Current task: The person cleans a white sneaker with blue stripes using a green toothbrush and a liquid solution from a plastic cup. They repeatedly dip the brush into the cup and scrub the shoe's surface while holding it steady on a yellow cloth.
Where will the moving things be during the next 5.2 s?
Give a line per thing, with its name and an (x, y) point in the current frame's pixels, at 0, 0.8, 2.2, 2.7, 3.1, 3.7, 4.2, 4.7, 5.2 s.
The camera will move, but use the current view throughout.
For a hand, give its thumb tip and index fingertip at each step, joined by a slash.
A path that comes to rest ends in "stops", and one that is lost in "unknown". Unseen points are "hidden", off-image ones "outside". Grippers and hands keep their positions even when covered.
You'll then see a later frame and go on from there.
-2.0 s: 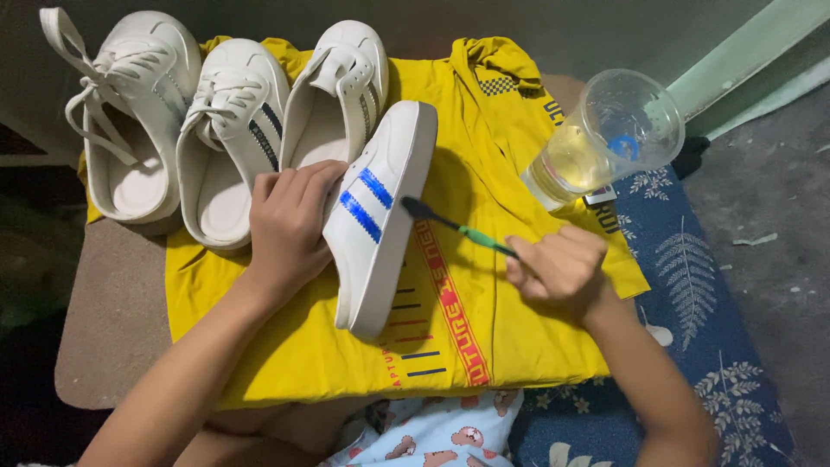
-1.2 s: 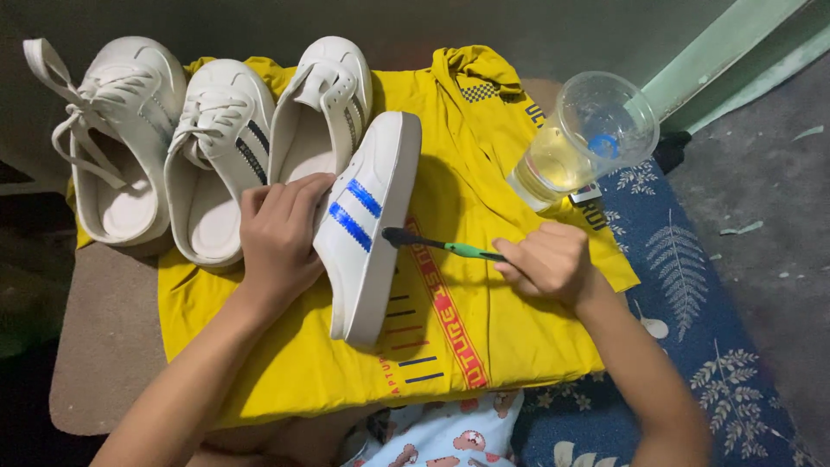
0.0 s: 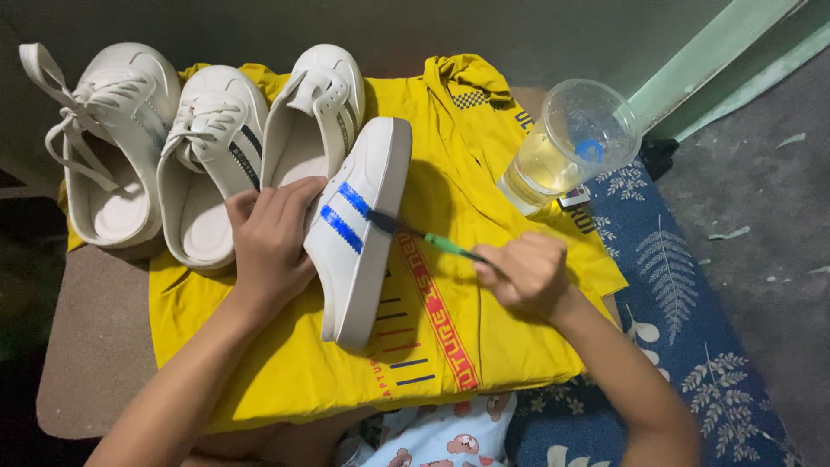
green and black toothbrush: (447, 245) (451, 237) (445, 269) (455, 246) (462, 239) (438, 285) (452, 241) (455, 242) (446, 261)
right hand: (478, 267)/(479, 254) (483, 258)/(478, 244) (478, 280)/(463, 253) (485, 265)/(477, 238) (493, 260)/(486, 237) (475, 297)/(461, 270) (485, 261)/(481, 240) (483, 260)/(499, 257) (478, 278)/(486, 264)

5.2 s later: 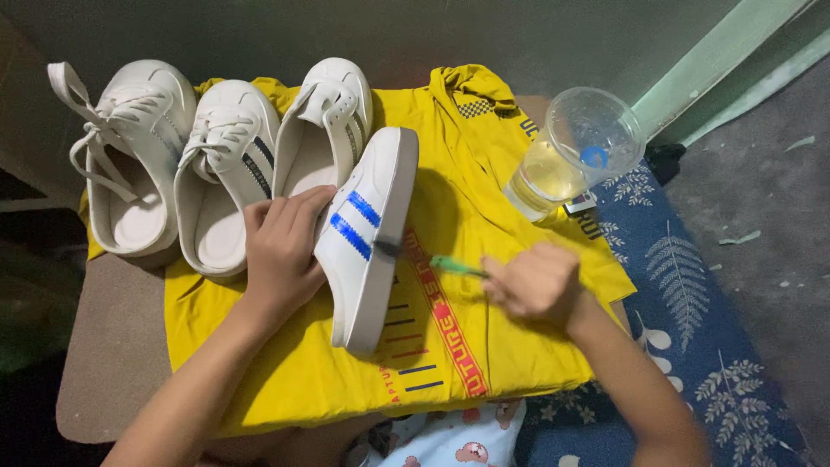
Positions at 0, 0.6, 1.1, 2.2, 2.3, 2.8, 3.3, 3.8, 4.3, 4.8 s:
green and black toothbrush: (454, 266) (440, 289) (454, 276) (556, 92) (581, 68) (793, 23) (754, 86) (698, 139) (674, 152) (681, 169)
right hand: (485, 283)/(493, 268) (478, 301)/(475, 280) (488, 291)/(497, 274) (603, 136)/(627, 81) (635, 138)/(650, 59) (797, 45)/(815, 9) (814, 121)/(815, 98) (760, 164)/(755, 146) (740, 180)/(739, 155) (718, 191)/(721, 170)

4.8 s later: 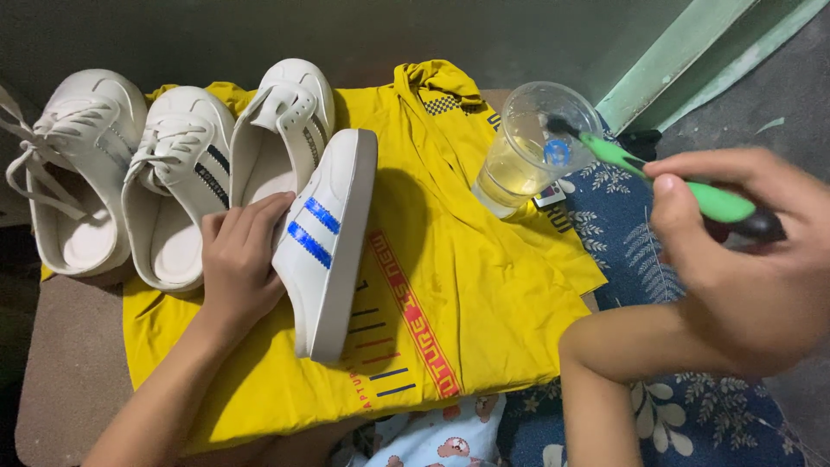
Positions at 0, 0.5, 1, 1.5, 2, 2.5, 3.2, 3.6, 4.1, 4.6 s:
green and black toothbrush: (628, 161) (633, 161) (622, 134) (615, 132) (616, 101) (573, 117) (555, 106) (543, 106) (527, 125) (528, 127)
right hand: (664, 181)/(665, 159) (685, 152)/(686, 140) (667, 142)/(664, 107) (640, 103)/(649, 92) (651, 49)/(671, 54) (601, 75)/(634, 66) (577, 78)/(602, 62) (564, 82)/(585, 60) (539, 99)/(566, 91) (538, 106)/(565, 92)

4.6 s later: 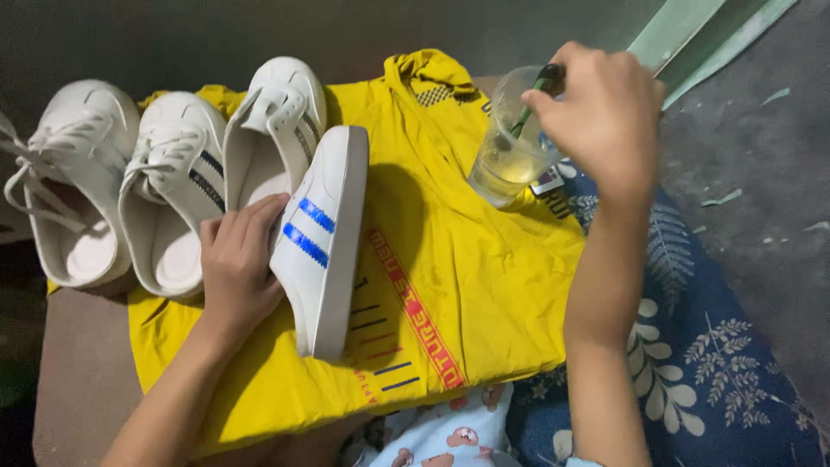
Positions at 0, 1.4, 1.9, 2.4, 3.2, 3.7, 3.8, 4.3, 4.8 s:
green and black toothbrush: (525, 114) (588, 168) (613, 179) (616, 160) (636, 144) (626, 155) (642, 150) (633, 138) (487, 164)
right hand: (535, 92)/(562, 76) (633, 180)/(648, 162) (645, 221)/(665, 179) (646, 199)/(647, 168) (659, 187)/(655, 156) (644, 197)/(652, 163) (652, 194)/(666, 162) (660, 182)/(661, 147) (512, 198)/(507, 181)

